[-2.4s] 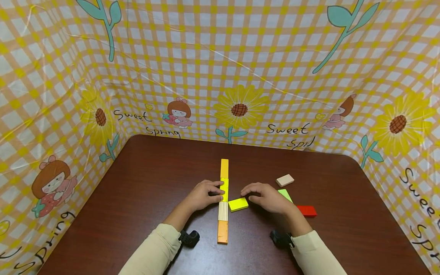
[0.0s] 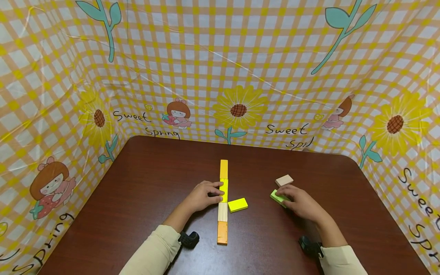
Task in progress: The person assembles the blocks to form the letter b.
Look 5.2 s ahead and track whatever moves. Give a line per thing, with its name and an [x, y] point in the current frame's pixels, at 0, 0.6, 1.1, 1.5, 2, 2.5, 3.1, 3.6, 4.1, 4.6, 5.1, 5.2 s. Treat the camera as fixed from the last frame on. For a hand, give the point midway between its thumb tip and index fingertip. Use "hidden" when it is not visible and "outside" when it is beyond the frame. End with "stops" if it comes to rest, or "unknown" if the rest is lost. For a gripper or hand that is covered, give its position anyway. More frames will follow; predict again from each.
light green block: [279, 198] [273, 199] [269, 202] [266, 203] [263, 205] [259, 210] stops
right hand: [289, 196] [283, 198] [280, 201] [277, 203] [272, 206] [269, 209] [268, 211] [268, 211] [282, 198] [299, 202] [307, 207] [307, 207]

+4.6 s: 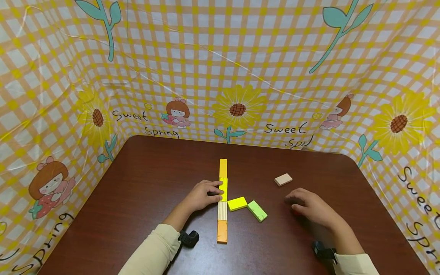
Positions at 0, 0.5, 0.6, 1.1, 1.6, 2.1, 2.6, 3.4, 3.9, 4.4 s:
red block: [301, 209] [300, 209] [300, 209] [296, 214] [295, 222] [288, 227] [279, 231] [269, 235] [265, 234] [262, 232]
right hand: [298, 201] [306, 206] [306, 206] [303, 210] [303, 217] [299, 225] [289, 229] [280, 234] [276, 235] [273, 233]

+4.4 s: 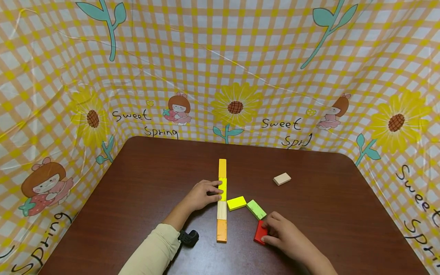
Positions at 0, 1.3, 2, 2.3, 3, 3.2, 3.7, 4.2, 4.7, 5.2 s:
plain beige wooden block: [282, 179] [282, 179] [281, 179] [282, 180] [282, 184] [282, 186] [282, 191] [281, 197] [276, 204] [265, 209]
right hand: [272, 233] [292, 195] [292, 179] [291, 178] [291, 181] [291, 183] [292, 189] [292, 196] [286, 203] [275, 209]

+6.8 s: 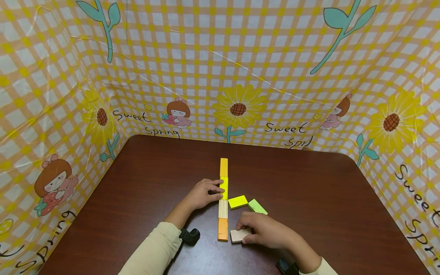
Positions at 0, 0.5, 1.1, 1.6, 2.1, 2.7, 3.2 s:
right hand: [250, 235] [250, 238] [267, 230] [267, 234] [266, 230] [275, 214] [273, 217]

